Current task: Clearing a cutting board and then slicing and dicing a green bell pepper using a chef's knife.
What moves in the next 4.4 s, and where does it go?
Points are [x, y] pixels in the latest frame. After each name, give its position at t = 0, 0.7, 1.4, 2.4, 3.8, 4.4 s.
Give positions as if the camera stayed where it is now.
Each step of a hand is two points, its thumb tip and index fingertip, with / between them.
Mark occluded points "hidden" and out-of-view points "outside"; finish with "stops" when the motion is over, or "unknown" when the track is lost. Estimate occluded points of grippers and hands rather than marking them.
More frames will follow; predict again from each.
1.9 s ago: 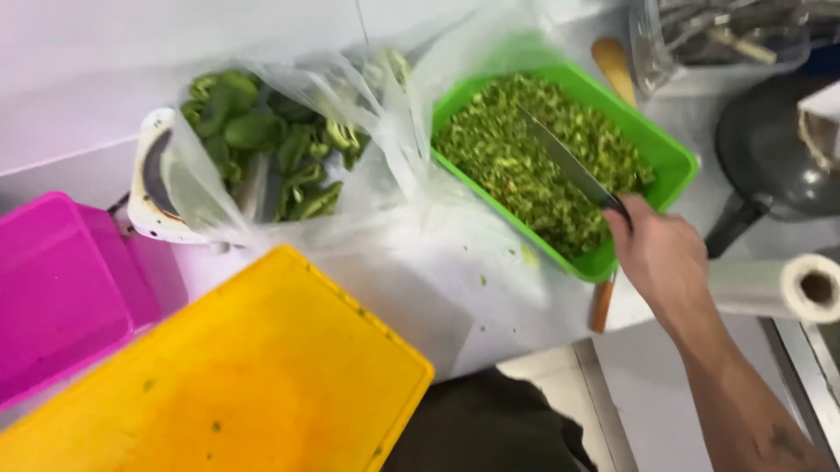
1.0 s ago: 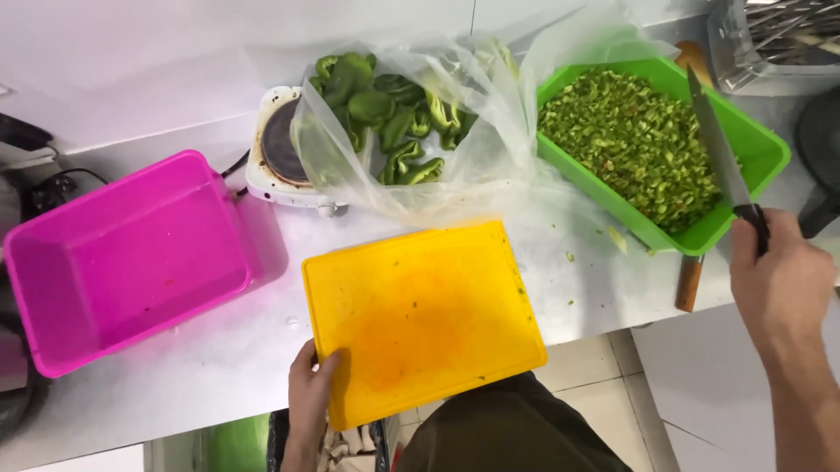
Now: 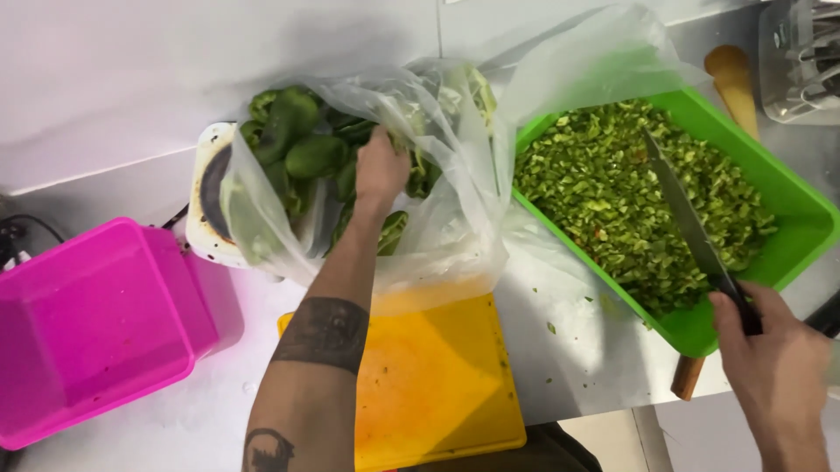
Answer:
black-handled chef's knife: [702, 246] [636, 277] [408, 420] [397, 433] [408, 425] outside
green bell pepper piece: hidden [336, 246] [355, 412] [357, 405] [359, 402] [350, 411]
left hand: [397, 149]/[389, 136] [333, 264]/[302, 220] [373, 444]/[319, 380] [373, 431]/[326, 369] [376, 425]/[332, 367] [368, 436]/[329, 379]
right hand: [718, 298]/[740, 284] [650, 339]/[648, 329] outside outside outside outside

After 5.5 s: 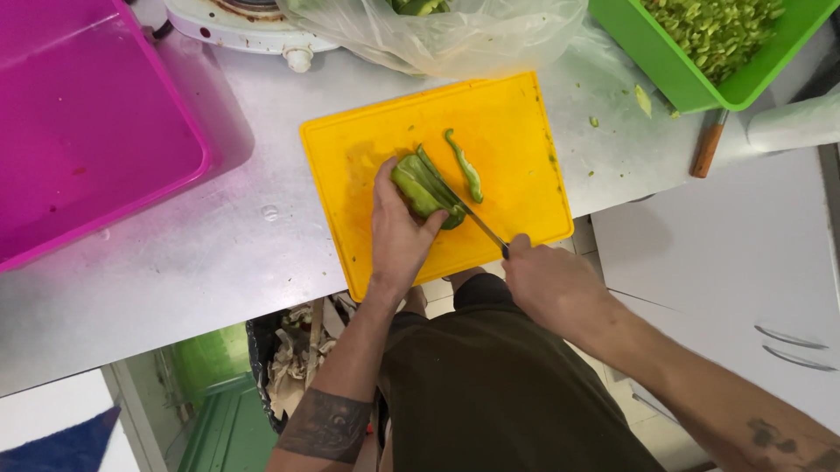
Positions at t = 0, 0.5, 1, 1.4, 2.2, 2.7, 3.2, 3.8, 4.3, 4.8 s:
black-handled chef's knife: [482, 226] [521, 269] [539, 274] [482, 239] [472, 230] [474, 220] [544, 283] [466, 215] [465, 210] [546, 280]
left hand: [442, 212]/[391, 152] [449, 222]/[396, 170] [440, 224]/[387, 171] [434, 228]/[383, 167] [435, 230]/[417, 192] [433, 229]/[416, 193] [436, 231]/[415, 193] [430, 220]/[417, 192] [433, 226]/[417, 192] [435, 228]/[413, 191]
right hand: [515, 268]/[527, 268] [556, 318]/[579, 325] [569, 318]/[592, 327] [507, 281]/[525, 285] [492, 266]/[509, 270] [506, 259]/[515, 259] [582, 327]/[607, 332] [498, 258]/[515, 262] [501, 250]/[516, 255] [588, 321]/[612, 325]

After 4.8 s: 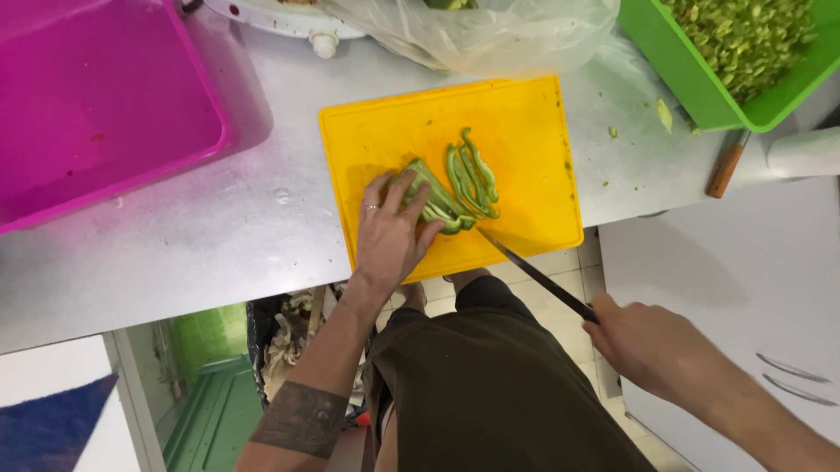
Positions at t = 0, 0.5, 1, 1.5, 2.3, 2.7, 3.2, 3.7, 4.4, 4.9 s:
black-handled chef's knife: [551, 285] [482, 225] [469, 209] [542, 286] [465, 218] [467, 218] [533, 289] [495, 244] [457, 219] [533, 291]
right hand: [590, 328]/[615, 335] [506, 267]/[527, 270] [498, 245]/[515, 252] [579, 328]/[604, 336] [489, 256]/[506, 261] [506, 257]/[519, 262] [574, 334]/[599, 342] [527, 290]/[552, 293] [497, 260]/[505, 264] [572, 333]/[597, 342]

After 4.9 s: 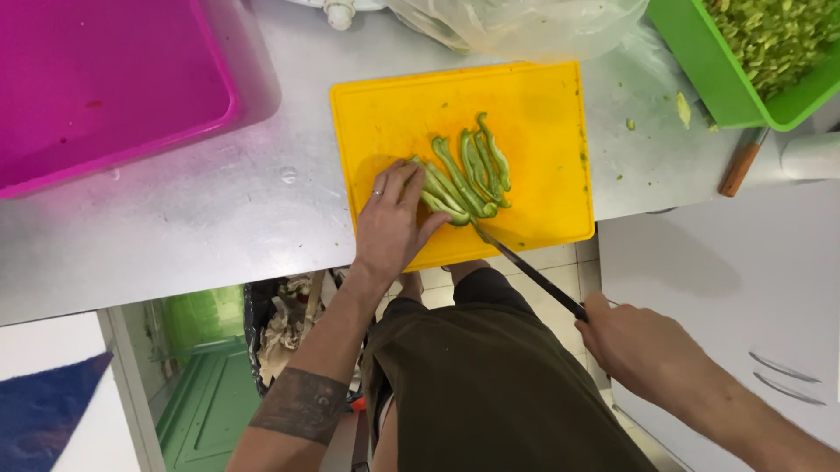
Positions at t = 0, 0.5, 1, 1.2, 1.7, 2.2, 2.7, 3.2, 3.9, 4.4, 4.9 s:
black-handled chef's knife: [543, 282] [539, 267] [532, 230] [496, 224] [465, 212] [503, 253] [543, 264] [469, 224] [472, 240] [520, 291] [472, 237]
green bell pepper piece: [446, 187] [445, 190] [437, 194] [438, 194] [436, 195] [437, 194] [432, 199] [434, 202] stops
left hand: [452, 214]/[423, 167] [448, 218]/[420, 171] [449, 217]/[421, 173] [448, 218]/[418, 175] [447, 219]/[420, 178] [448, 221]/[418, 176] [437, 212]/[418, 178] [429, 211]/[417, 177] [435, 210]/[417, 178] [435, 210]/[415, 178] [435, 219]/[415, 182]
right hand: [581, 326]/[606, 336] [571, 312]/[599, 314] [567, 280]/[593, 281] [532, 274]/[554, 279] [494, 251]/[510, 256] [539, 299]/[564, 308] [577, 317]/[603, 323] [494, 273]/[517, 279] [497, 290]/[521, 296] [556, 341]/[580, 350] [493, 286]/[518, 293]

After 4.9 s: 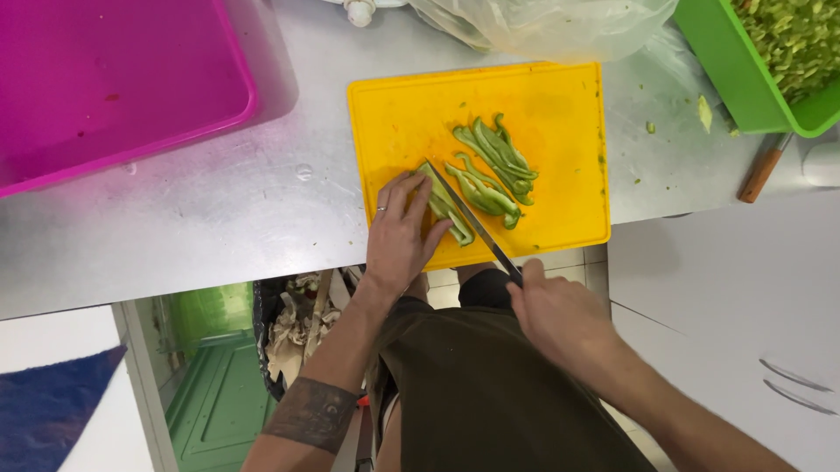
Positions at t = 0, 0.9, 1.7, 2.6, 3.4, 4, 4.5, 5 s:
black-handled chef's knife: [488, 239] [514, 278] [487, 232] [544, 305] [465, 219] [535, 302] [591, 255] [583, 198]
green bell pepper piece: [449, 207] [448, 204] [448, 204] [450, 206] [447, 205] [454, 204] [477, 190] [490, 179]
left hand: [451, 219]/[432, 181] [451, 222]/[429, 182] [438, 210]/[428, 185] [439, 209]/[427, 185] [439, 208]/[426, 188] [441, 205]/[424, 184] [457, 224]/[443, 194] [481, 212]/[465, 191]
right hand: [510, 288]/[534, 296] [546, 329]/[572, 337] [511, 281]/[534, 286] [587, 357]/[611, 363] [492, 267]/[513, 271] [573, 352]/[601, 366] [627, 310]/[653, 310] [628, 244]/[648, 234]

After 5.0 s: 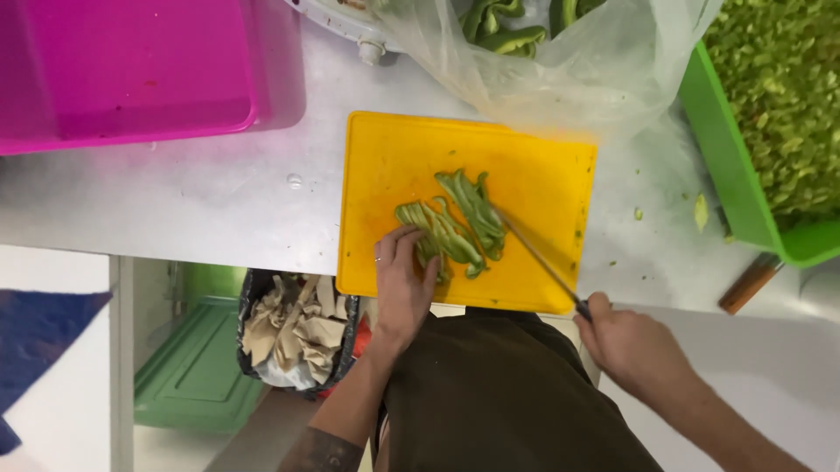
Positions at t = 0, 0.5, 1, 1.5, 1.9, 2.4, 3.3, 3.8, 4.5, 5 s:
black-handled chef's knife: [546, 265] [555, 258] [580, 218] [535, 223] [527, 215] [517, 215] [493, 196] [502, 207] [490, 197] [503, 219]
green bell pepper piece: [455, 226] [459, 218] [485, 199] [484, 214] [479, 214] [477, 211] [476, 210] [478, 209] [476, 212] [472, 214]
left hand: [435, 255]/[424, 232] [484, 224]/[410, 204] [484, 226]/[470, 169] [487, 242]/[474, 180] [489, 236]/[470, 183] [492, 232]/[465, 184] [488, 230]/[465, 183] [488, 229]/[465, 184] [492, 237]/[459, 181] [482, 238]/[452, 192]
right hand: [575, 323]/[599, 318] [595, 300]/[617, 294] [610, 258]/[630, 263] [557, 264]/[572, 273] [554, 255]/[571, 266] [539, 262]/[558, 268] [513, 239]/[532, 239] [526, 250]/[552, 262] [517, 244]/[537, 247] [520, 272]/[544, 275]

